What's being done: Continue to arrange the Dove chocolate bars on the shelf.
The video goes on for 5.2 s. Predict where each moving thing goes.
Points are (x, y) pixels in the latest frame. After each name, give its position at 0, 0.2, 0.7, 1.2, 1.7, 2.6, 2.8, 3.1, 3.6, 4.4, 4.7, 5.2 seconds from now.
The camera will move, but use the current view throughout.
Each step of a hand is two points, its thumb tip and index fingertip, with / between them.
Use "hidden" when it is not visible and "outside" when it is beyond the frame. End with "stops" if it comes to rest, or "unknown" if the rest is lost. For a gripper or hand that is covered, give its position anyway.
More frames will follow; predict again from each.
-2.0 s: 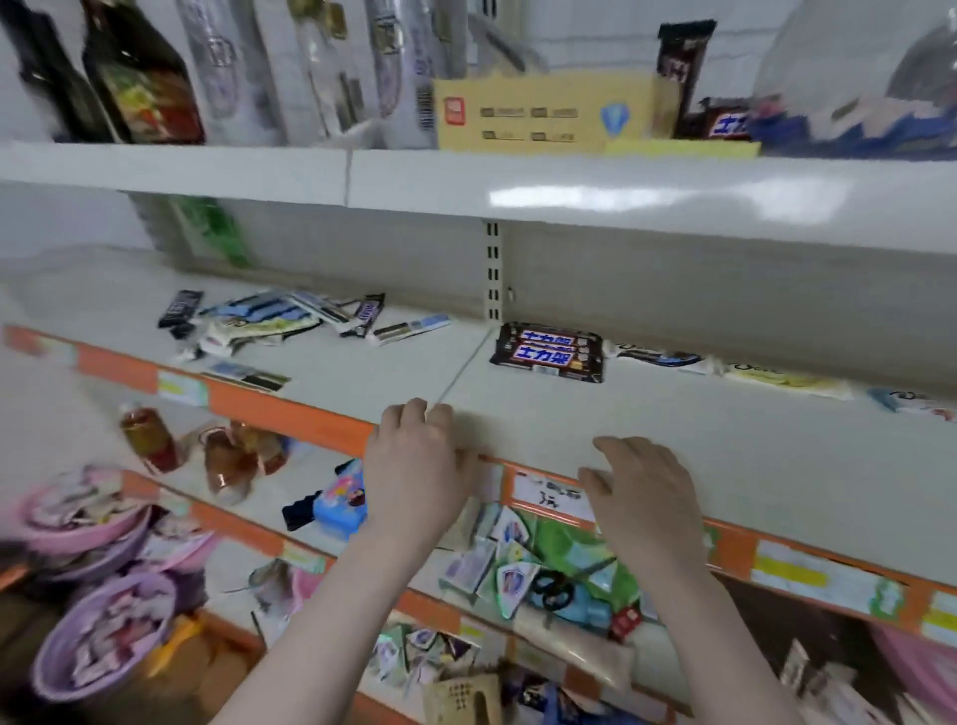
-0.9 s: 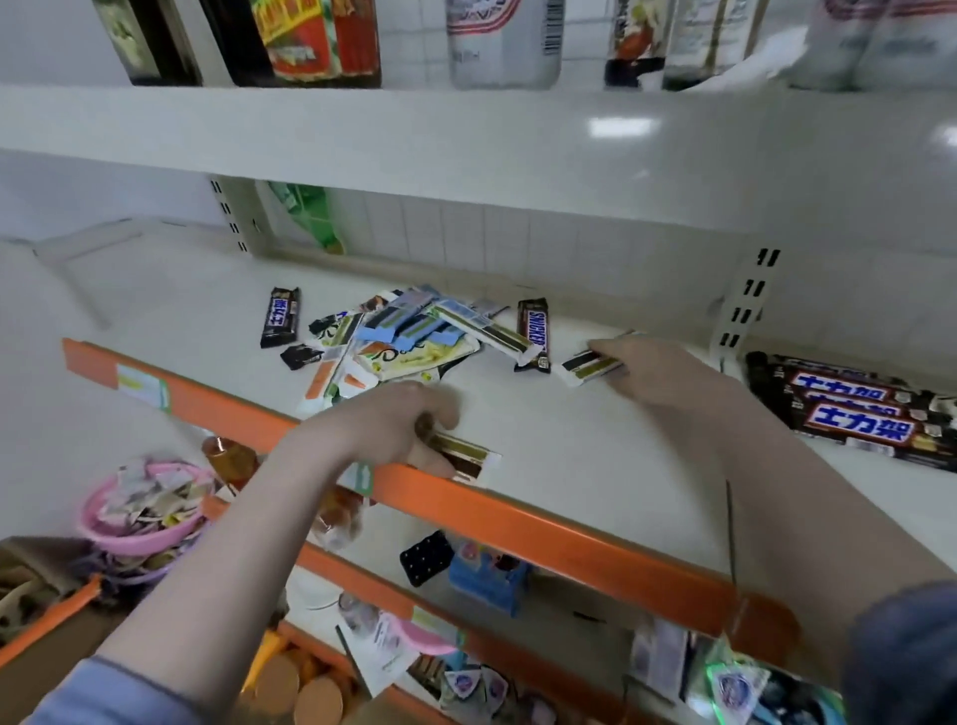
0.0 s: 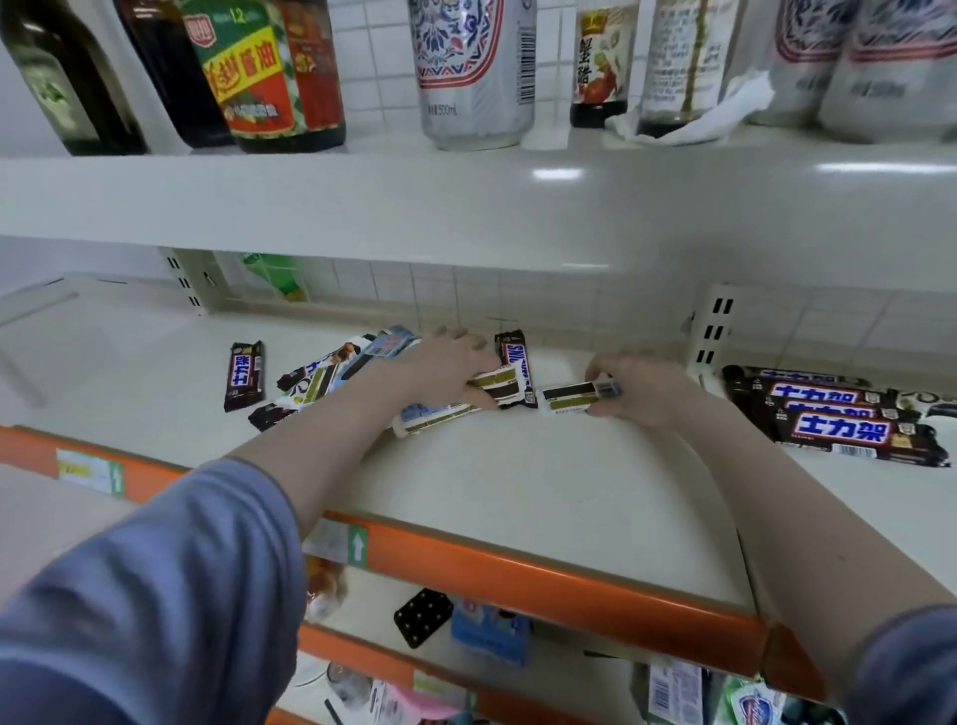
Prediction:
white and brown Dove chocolate bar: (580, 395) (589, 393) (602, 387) (608, 439) (739, 533) outside outside outside outside outside outside outside
white and brown Dove chocolate bar: (443, 414) (444, 413) (452, 413) (437, 451) hidden hidden hidden hidden hidden hidden hidden hidden
white and brown Dove chocolate bar: (476, 392) (481, 388) (482, 387) (462, 428) (567, 527) outside outside outside outside outside outside outside
left hand: (496, 402)/(487, 371) (504, 402)/(486, 379) (509, 396)/(491, 378) (503, 379)/(506, 372) (603, 479)/(601, 469) outside outside outside outside outside outside outside
right hand: (586, 405)/(588, 375) (593, 406)/(602, 369) (602, 411)/(622, 385) (626, 460)/(628, 469) (737, 527)/(724, 524) outside outside outside outside outside outside outside

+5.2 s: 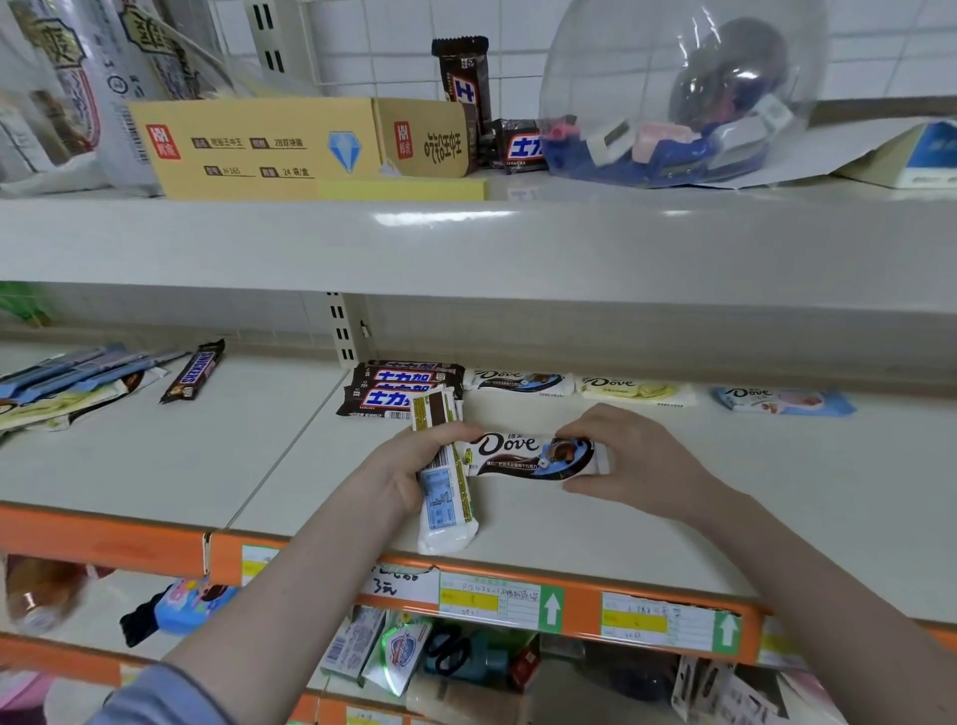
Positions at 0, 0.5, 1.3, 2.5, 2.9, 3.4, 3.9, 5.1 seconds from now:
white and brown Dove chocolate bar: (535, 456) (531, 393) (519, 390) stops
white and brown Dove chocolate bar: hidden hidden hidden hidden hidden (572, 453) (576, 437) (535, 443)
white and brown Dove chocolate bar: (443, 471) (422, 465) (423, 461) (471, 450) (534, 451) (552, 469) (517, 483) (482, 489)
left hand: (487, 441)/(472, 440) (452, 411)/(444, 421) (453, 413)/(447, 423) (456, 392)/(475, 408) (518, 398)/(539, 415) (555, 380)/(565, 410) (540, 418)/(539, 428) (534, 445)/(539, 443)
right hand: (564, 482)/(556, 437) (560, 410)/(557, 379) (549, 404)/(548, 379) (545, 441)/(546, 414) (552, 496)/(544, 450) (605, 488)/(588, 457) (624, 446)/(601, 420) (567, 402)/(564, 387)

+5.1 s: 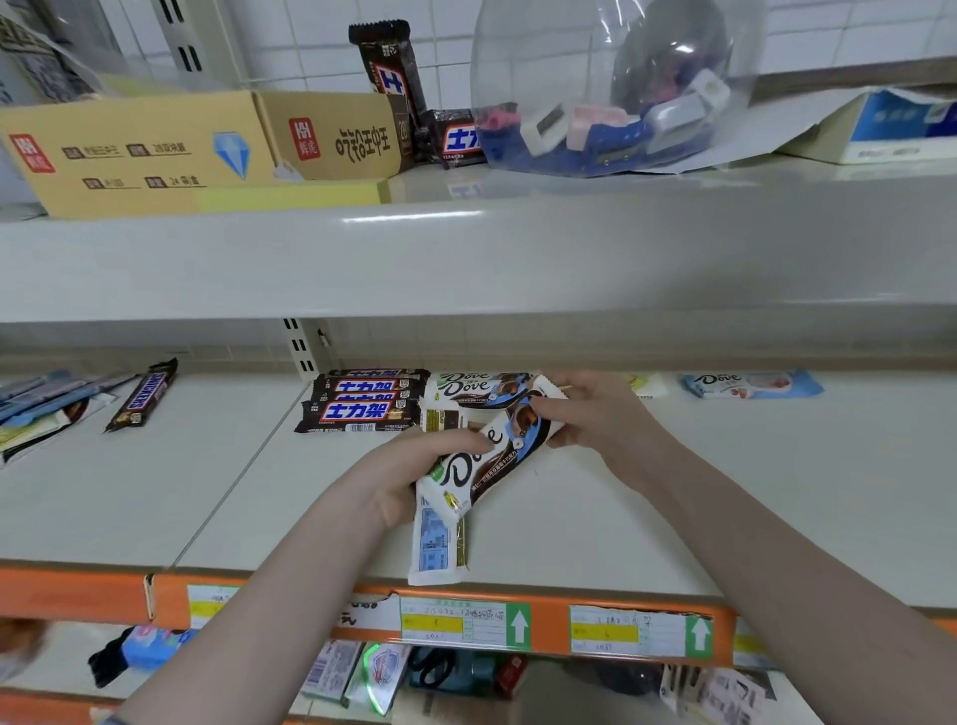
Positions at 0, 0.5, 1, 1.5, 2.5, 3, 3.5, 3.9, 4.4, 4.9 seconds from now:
white and brown Dove chocolate bar: (493, 453) (495, 452) (492, 427) (481, 403) stops
white and brown Dove chocolate bar: (441, 505) (420, 493) (417, 491) (405, 494) (404, 463) (451, 445) (463, 437) (462, 478) (461, 451) (477, 436)
left hand: (495, 453)/(500, 452) (473, 440)/(476, 436) (445, 431)/(443, 434) (424, 439)/(428, 430) (350, 393)/(396, 413) (417, 386)/(433, 408) (472, 434)/(473, 426) (491, 466)/(507, 460) (442, 464)/(458, 435) (451, 458)/(456, 424)
right hand: (527, 406)/(523, 390) (524, 469)/(515, 431) (521, 438)/(510, 397) (509, 415)/(498, 386) (472, 454)/(470, 436) (512, 468)/(482, 454) (518, 447)/(504, 429) (505, 402)/(497, 382) (519, 433)/(510, 409) (523, 459)/(515, 420)

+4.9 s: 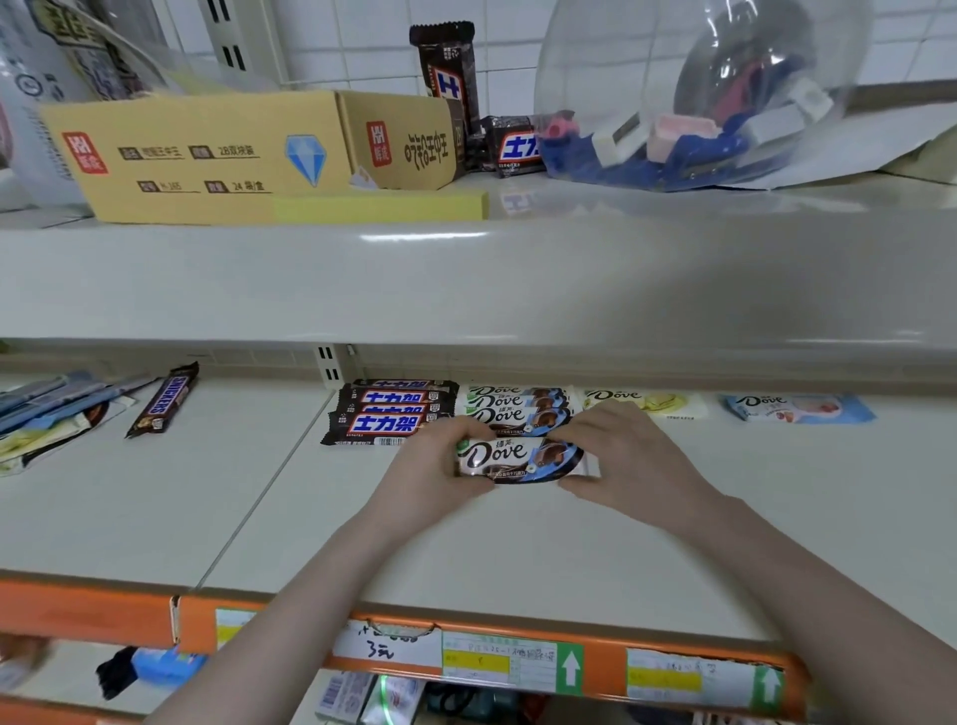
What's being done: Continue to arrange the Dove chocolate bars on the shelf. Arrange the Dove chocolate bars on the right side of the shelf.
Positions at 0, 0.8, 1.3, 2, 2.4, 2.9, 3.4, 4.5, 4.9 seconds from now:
white and brown Dove chocolate bar: (523, 459) (518, 436) (517, 433) (536, 433) stops
brown Snickers bar: (165, 399) (165, 399) (165, 399) (165, 399) (165, 399) (165, 397) (188, 399) (181, 437) (130, 451)
light blue and pink Dove bar: hidden hidden hidden (66, 406) (66, 406) (73, 393) (109, 388) (112, 395) (13, 433)
light blue and pink Dove bar: hidden hidden hidden (13, 414) (13, 414) (47, 393) hidden hidden outside
light blue and pink Dove bar: hidden hidden hidden outside outside (23, 385) hidden hidden outside
pale yellow Dove chocolate bar: (45, 435) (45, 435) (45, 435) (45, 435) (45, 435) (45, 435) (64, 462) (52, 501) outside
left hand: (489, 479)/(495, 443) (488, 445)/(493, 408) (457, 468)/(447, 426) (27, 575)/(8, 514) outside (58, 406)/(22, 389) (82, 407)/(79, 392) (83, 408)/(83, 388) outside/(14, 441)
right hand: (564, 482)/(555, 440) (558, 452)/(555, 425) (566, 445)/(562, 420) (174, 551)/(206, 498) (25, 502)/(70, 458) (111, 411)/(139, 405) (136, 407)/(155, 393) (127, 440)/(138, 443) (63, 457)/(71, 462)

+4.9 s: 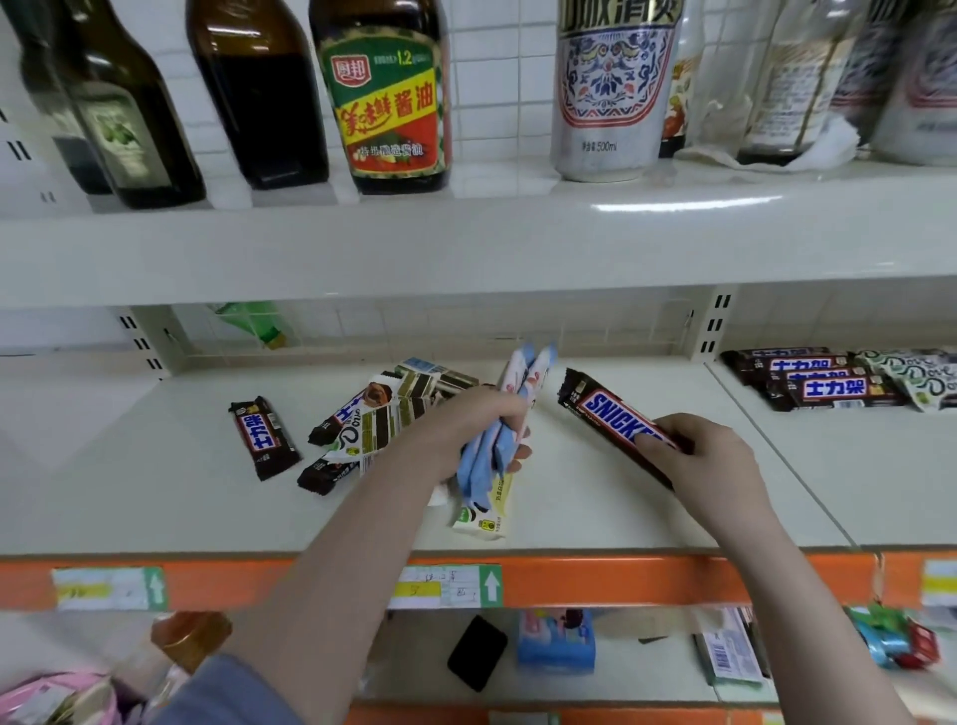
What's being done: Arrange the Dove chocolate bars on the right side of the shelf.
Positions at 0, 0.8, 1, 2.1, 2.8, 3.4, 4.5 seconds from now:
brown Snickers bar: (625, 428) (920, 430) outside (917, 437) (839, 405) stops
light blue and pink Dove bar: (513, 416) (783, 442) (867, 451) (843, 449) (815, 443) stops
light blue and pink Dove bar: (490, 420) (768, 454) (855, 464) (831, 463) (808, 461) stops
left hand: (521, 422)/(531, 423) (802, 444)/(819, 431) (905, 453)/(910, 445) (872, 442)/(863, 434) (837, 432)/(835, 429) (838, 430)/(830, 425) (807, 399)/(825, 410)
right hand: (640, 432)/(637, 437) (954, 431)/(953, 434) outside outside/(939, 414) (893, 428)/(878, 394) (871, 407)/(847, 379) (871, 406)/(848, 383)

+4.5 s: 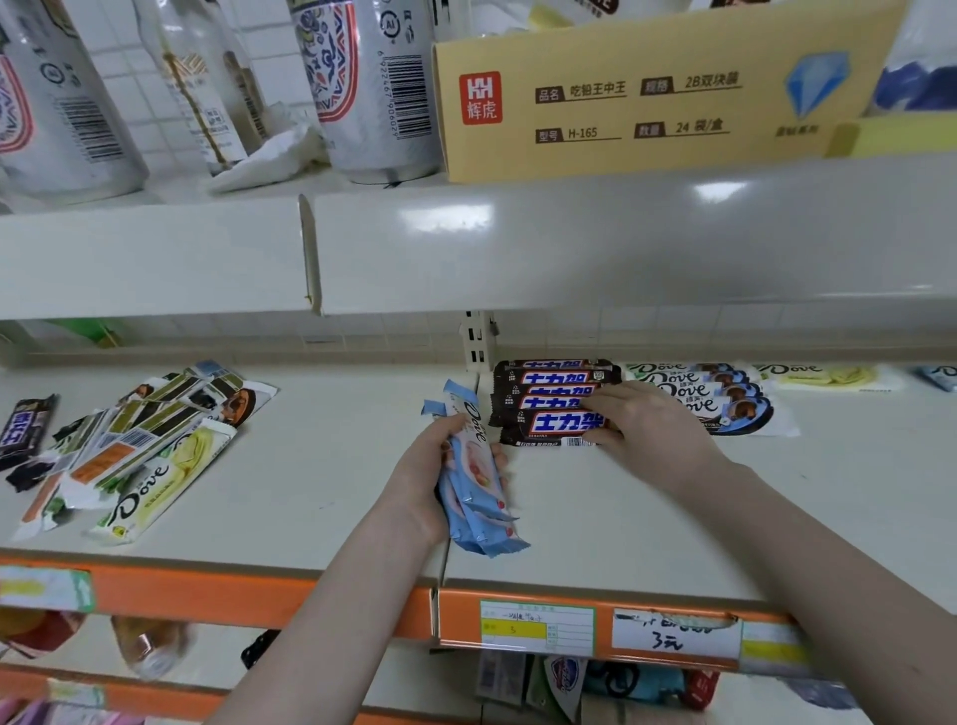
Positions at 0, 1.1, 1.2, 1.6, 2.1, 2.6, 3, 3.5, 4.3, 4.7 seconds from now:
light blue and pink Dove bar: (477, 460) (941, 507) outside outside outside outside outside outside outside outside
light blue and pink Dove bar: (465, 484) (892, 539) outside outside outside outside outside outside outside outside
left hand: (475, 418)/(487, 431) (936, 452)/outside outside outside outside outside outside outside outside outside
right hand: (582, 427)/(579, 400) (956, 432)/(949, 411) outside outside outside outside outside outside outside outside

